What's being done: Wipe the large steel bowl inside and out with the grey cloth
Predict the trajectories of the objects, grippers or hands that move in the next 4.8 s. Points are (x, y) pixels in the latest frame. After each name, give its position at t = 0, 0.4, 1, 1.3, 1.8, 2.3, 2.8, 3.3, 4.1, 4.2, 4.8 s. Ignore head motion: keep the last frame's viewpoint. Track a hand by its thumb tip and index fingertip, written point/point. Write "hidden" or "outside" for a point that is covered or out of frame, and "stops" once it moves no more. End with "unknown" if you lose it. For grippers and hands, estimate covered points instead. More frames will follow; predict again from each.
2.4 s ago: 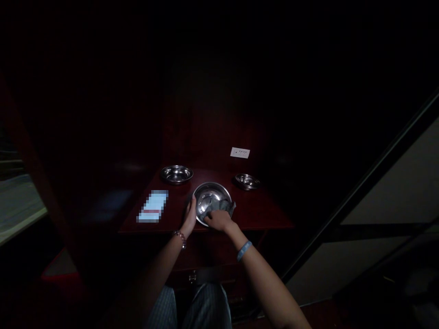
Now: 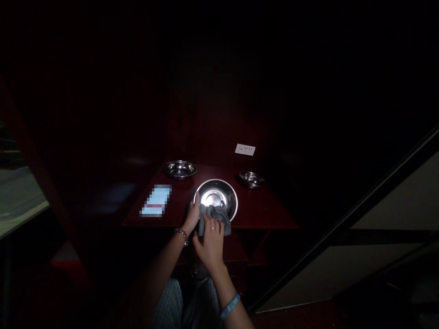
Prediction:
grey cloth: (215, 220) (219, 220) (217, 216) (217, 215) (216, 216) (225, 213) (220, 214) (215, 214) (228, 211) (229, 211) (222, 216)
right hand: (198, 232)/(200, 215) (208, 233)/(205, 217) (208, 225)/(204, 212) (207, 223)/(204, 210) (201, 223)/(201, 209) (214, 221)/(211, 211) (209, 220)/(207, 209) (202, 219)/(201, 208) (217, 219)/(215, 210) (217, 219)/(215, 210) (209, 219)/(209, 209)

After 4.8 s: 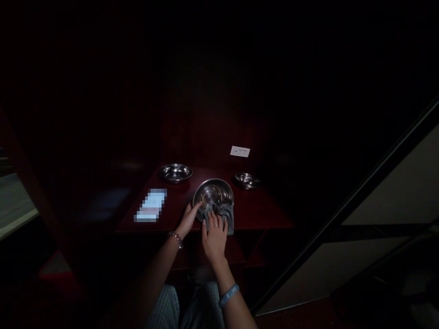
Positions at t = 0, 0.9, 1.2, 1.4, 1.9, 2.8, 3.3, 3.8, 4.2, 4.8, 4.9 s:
grey cloth: (218, 218) (212, 216) (226, 212) (226, 213) (222, 216) (221, 217) (221, 215) (221, 218) stops

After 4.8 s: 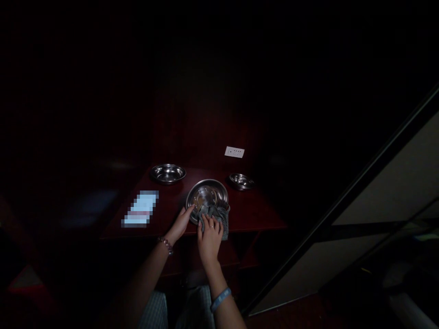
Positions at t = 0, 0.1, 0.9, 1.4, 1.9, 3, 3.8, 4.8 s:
grey cloth: (214, 220) (214, 221) (213, 220) (213, 221) (213, 222) (209, 223) (202, 220) (217, 217)
right hand: (202, 223)/(201, 213) (202, 222)/(201, 214) (201, 222)/(200, 214) (200, 222)/(199, 215) (198, 220)/(200, 215) (196, 223)/(196, 215) (185, 228)/(187, 213) (203, 224)/(201, 213)

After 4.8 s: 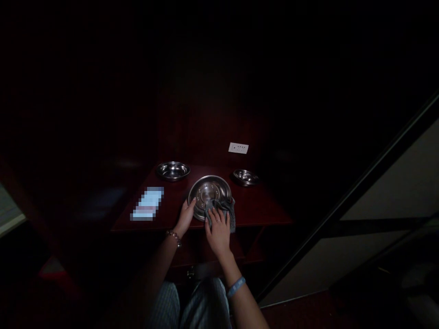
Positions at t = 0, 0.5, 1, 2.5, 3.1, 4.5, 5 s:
large steel bowl: (210, 198) (210, 198) (210, 198) (208, 198) (206, 193) (205, 203) (204, 205)
grey cloth: (221, 213) (218, 213) (216, 216) (228, 195) (217, 204) (222, 221) (234, 204)
right hand: (207, 219)/(205, 209) (205, 219)/(203, 210) (203, 219)/(202, 209) (216, 208)/(212, 200) (209, 215)/(199, 208) (224, 208)/(221, 205) (237, 196)/(234, 192)

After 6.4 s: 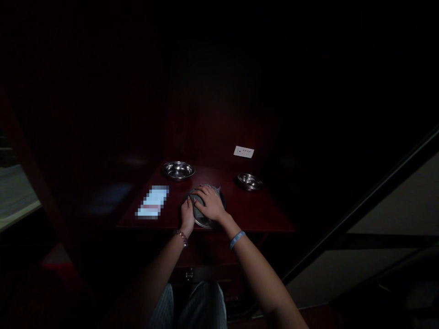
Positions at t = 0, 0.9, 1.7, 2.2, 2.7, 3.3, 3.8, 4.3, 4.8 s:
grey cloth: (206, 202) (221, 206) (211, 196) (223, 202) (210, 204) (211, 194) (222, 200) (209, 201) (208, 194)
right hand: (193, 200)/(189, 193) (221, 200)/(219, 191) (201, 189)/(196, 186) (223, 193)/(217, 190) (203, 204)/(201, 191) (208, 187)/(204, 185) (222, 193)/(218, 188) (196, 205)/(193, 191) (203, 187)/(198, 185)

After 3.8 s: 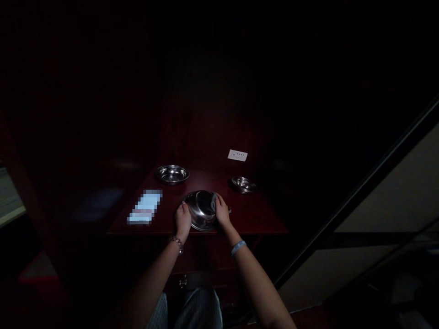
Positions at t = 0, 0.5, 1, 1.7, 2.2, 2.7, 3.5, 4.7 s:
large steel bowl: (201, 209) (201, 210) (200, 210) (200, 211) (202, 211) (200, 212) (197, 203) (202, 200)
grey cloth: (216, 204) (203, 205) (203, 197) (219, 215) (220, 218) (202, 207) (212, 202) (217, 202)
left hand: (185, 198)/(189, 208) (185, 200)/(190, 207) (183, 201)/(189, 209) (182, 200)/(187, 208) (184, 199)/(190, 206) (183, 199)/(189, 205) (184, 197)/(190, 205) (193, 190)/(194, 202)
right hand: (216, 196)/(213, 192) (190, 209)/(187, 195) (197, 191)/(192, 188) (218, 210)/(216, 199) (219, 214)/(220, 202) (190, 214)/(185, 200) (213, 199)/(208, 193) (218, 199)/(218, 195)

